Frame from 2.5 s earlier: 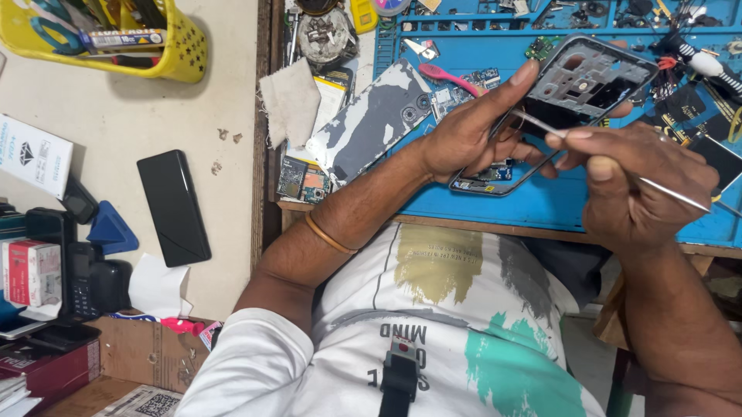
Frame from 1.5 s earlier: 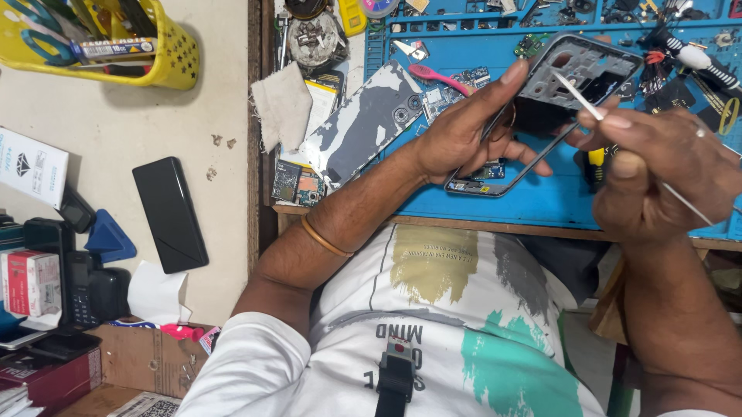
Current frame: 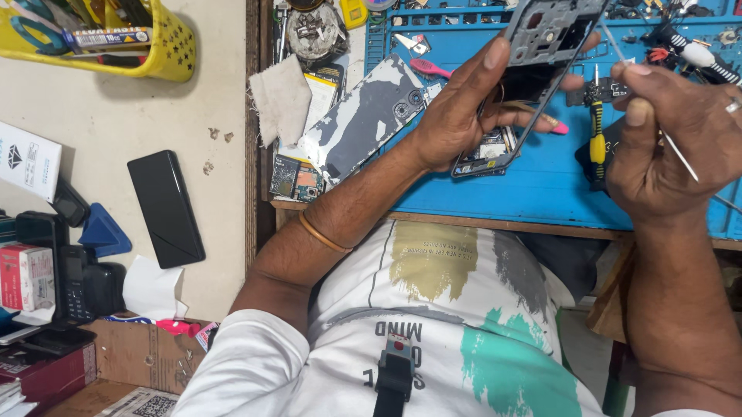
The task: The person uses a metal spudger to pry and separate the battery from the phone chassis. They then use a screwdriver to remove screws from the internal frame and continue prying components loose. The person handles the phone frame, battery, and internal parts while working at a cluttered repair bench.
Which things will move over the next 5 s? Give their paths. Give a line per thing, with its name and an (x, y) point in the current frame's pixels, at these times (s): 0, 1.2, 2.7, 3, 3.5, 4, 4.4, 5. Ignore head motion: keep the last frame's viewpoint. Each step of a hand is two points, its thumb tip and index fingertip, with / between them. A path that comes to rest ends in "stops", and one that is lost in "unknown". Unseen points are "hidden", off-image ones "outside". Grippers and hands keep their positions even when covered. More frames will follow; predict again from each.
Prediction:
gray phone chassis frame: (533, 79) (470, 38) (554, 118) (554, 118) (541, 99) (523, 67) (491, 44) (506, 56)
metal tweezers: (649, 102) (538, 176) (651, 107) (661, 100) (652, 107) (631, 128) (555, 148) (542, 172)
left hand: (489, 46)/(553, 31) (418, 19)/(492, 9) (523, 71)/(585, 92) (526, 73)/(584, 87) (509, 56)/(576, 71) (483, 42)/(543, 20) (437, 23)/(507, 14) (455, 14)/(538, 9)
right hand: (628, 97)/(619, 77) (503, 165)/(497, 158) (653, 118)/(634, 93) (670, 110)/(662, 77) (639, 102)/(638, 81) (598, 94)/(595, 87) (525, 139)/(526, 136) (505, 165)/(495, 161)

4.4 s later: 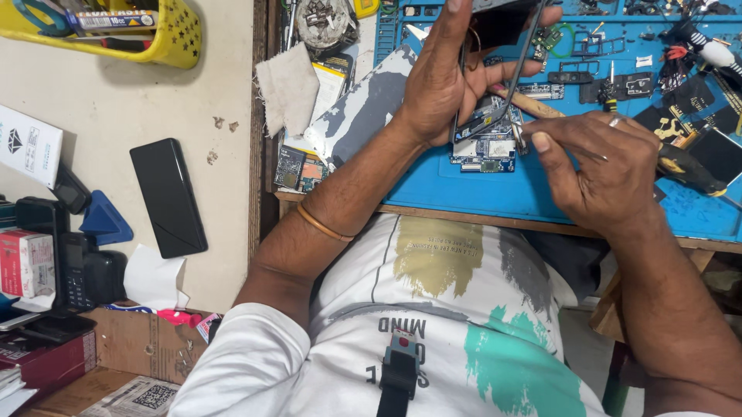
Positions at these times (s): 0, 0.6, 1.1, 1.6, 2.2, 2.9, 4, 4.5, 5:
gray phone chassis frame: (501, 35) (516, 48) (559, 95) (552, 97) (503, 41) outside outside outside outside
metal tweezers: (562, 144) (548, 168) (622, 137) (716, 51) (571, 119) (614, 91) (627, 86) (625, 89) (638, 82)
left hand: (446, 10)/(518, 3) (465, 2)/(550, 0) (524, 43)/(603, 53) (506, 38)/(584, 52) outside (519, 25)/outside (524, 19)/outside (529, 21)/(534, 21) (532, 34)/(543, 10)
right hand: (533, 134)/(533, 131) (512, 160)/(501, 156) (603, 128)/(580, 111) outside/(719, 48) (563, 98)/(533, 102) (602, 60)/(579, 70) (604, 63)/(591, 39) (608, 66)/(587, 40) (626, 53)/(597, 25)

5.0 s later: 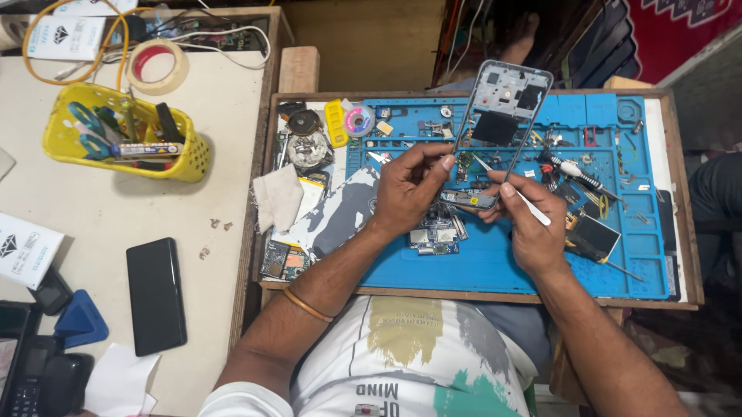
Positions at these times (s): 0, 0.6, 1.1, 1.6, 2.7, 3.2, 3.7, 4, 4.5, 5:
gray phone chassis frame: (494, 133) (469, 145) (451, 161) (412, 147) (411, 157) (414, 154) (413, 162) (413, 164) stops
metal tweezers: (512, 190) (502, 198) (490, 210) (446, 217) (438, 221) stops
black HD+ screen protector sheet: (574, 203) (574, 203) (574, 203) (574, 203) (537, 222) (549, 217) (547, 235) stops
thick black and yellow screwdriver: (586, 249) (586, 249) (586, 249) (586, 249) (580, 274) (588, 272) (561, 282) stops
left hand: (449, 165)/(453, 152) (449, 168)/(448, 146) (452, 183)/(467, 163) (403, 144)/(434, 147) (392, 159)/(426, 152) (394, 156)/(430, 149) (396, 161)/(429, 153) (396, 163)/(430, 157) stops
right hand: (502, 175)/(484, 160) (491, 194)/(477, 179) (474, 205)/(463, 186) (444, 248)/(457, 205) (502, 265)/(510, 233) (520, 255)/(516, 237) (547, 274)/(520, 229) (551, 283)/(521, 237) (558, 288)/(520, 241) (548, 264)/(518, 222)

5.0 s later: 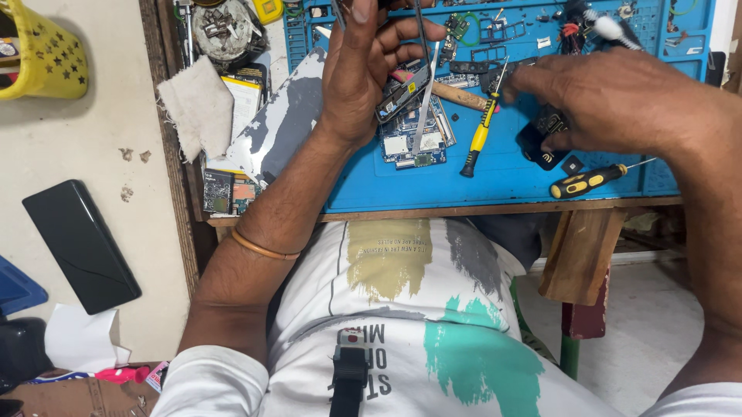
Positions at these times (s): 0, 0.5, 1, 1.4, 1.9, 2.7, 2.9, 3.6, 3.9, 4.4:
gray phone chassis frame: (384, 23) (384, 10) (393, 2) (420, 19) (452, 48) (470, 54) (475, 50) outside (376, 8) (370, 2)
black HD+ screen protector sheet: (562, 119) (567, 68) (582, 29) (438, 45) (436, 58) (457, 55) (463, 52) (385, 1) (373, 7) (355, 5)
left hand: (356, 21)/(406, 6) (335, 17)/(419, 1) (319, 2)/outside (366, 5)/(479, 37) (455, 87)/(489, 60) (456, 75)/(489, 53) (458, 72)/(493, 55) (345, 3)/outside (353, 18)/outside outside
right hand: (559, 151)/(526, 96) (605, 64)/(600, 44) (625, 16)/(626, 2) (508, 0)/outside (485, 18)/outside (517, 4)/outside (526, 11)/outside (430, 70)/outside (407, 121)/(437, 1) (438, 69)/(450, 5)

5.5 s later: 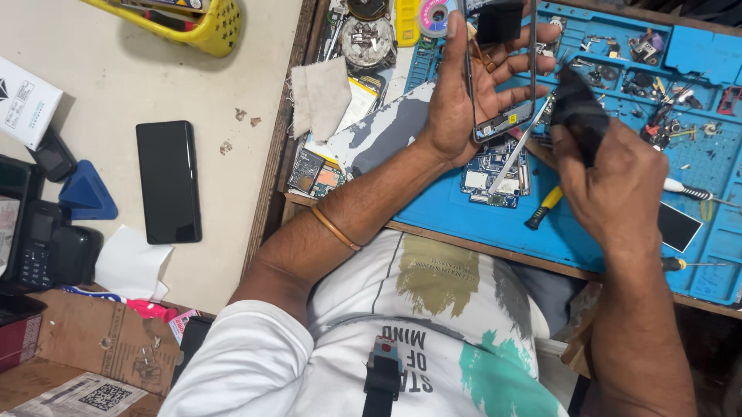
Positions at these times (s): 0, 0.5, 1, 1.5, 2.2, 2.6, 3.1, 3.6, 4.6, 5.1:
gray phone chassis frame: (501, 41) (560, 84) (575, 106) (582, 126) (559, 77) (541, 58) (539, 60) (549, 77) (527, 64) (528, 67)
black HD+ screen protector sheet: (580, 110) (707, 147) (734, 149) outside (646, 134) (619, 112) (682, 128) (636, 142) (598, 189) (593, 204)
left hand: (454, 31)/(535, 21) (522, 82)/(577, 86) (545, 117)/(588, 95) (554, 147)/(598, 112) (529, 94)/(577, 70) (502, 46)/(569, 47) (500, 49)/(568, 50) (509, 70)/(570, 67) (479, 44)/(558, 53) (486, 47)/(561, 56)
right hand: (564, 128)/(580, 130) (687, 114)/(676, 112) (650, 126)/(667, 120) (665, 118)/outside (584, 122)/(593, 113) (553, 130)/(562, 119) (591, 123)/(602, 117) (579, 123)/(585, 111) (547, 159)/(550, 145) (538, 165)/(543, 147)

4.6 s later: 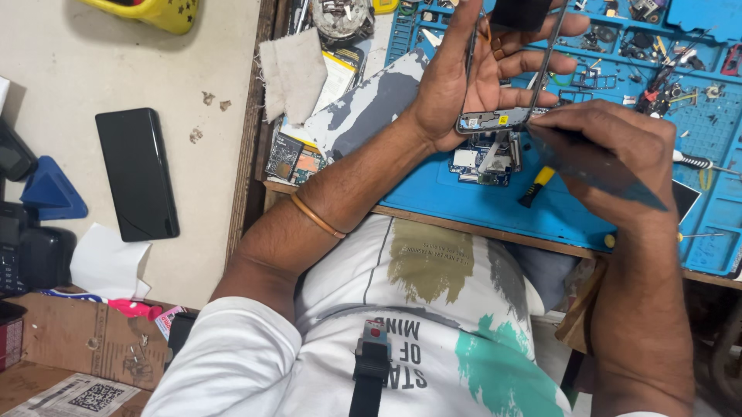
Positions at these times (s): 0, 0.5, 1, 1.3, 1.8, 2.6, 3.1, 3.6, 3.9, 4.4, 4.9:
gray phone chassis frame: (516, 29) (517, 32) (528, 32) (536, 44) (582, 69) (576, 94) (590, 105) (588, 106) (596, 107) (591, 99) (558, 52)
black HD+ screen protector sheet: (594, 164) (588, 181) (582, 137) (610, 118) (687, 118) (619, 175) (611, 171) (607, 192) (610, 194) (614, 184) outside
left hand: (463, 8)/(551, 14) (471, 11)/(554, 18) (475, 22)/(556, 19) (487, 33)/(572, 37) (538, 72)/(582, 66) (551, 68)/(588, 93) (564, 99)/(607, 96) (563, 98)/(607, 90) (566, 102)/(611, 87) (560, 95)/(597, 106) (503, 27)/(585, 42)
right hand: (539, 133)/(543, 118) (529, 140)/(534, 121) (491, 143)/(501, 130) (509, 130)/(545, 86) (576, 108)/(617, 84) (624, 94)/(667, 91) (628, 108)/(680, 104) (624, 118)/(680, 114) (645, 112)/(685, 113) (663, 97)/(701, 94) (691, 52)/(704, 58)

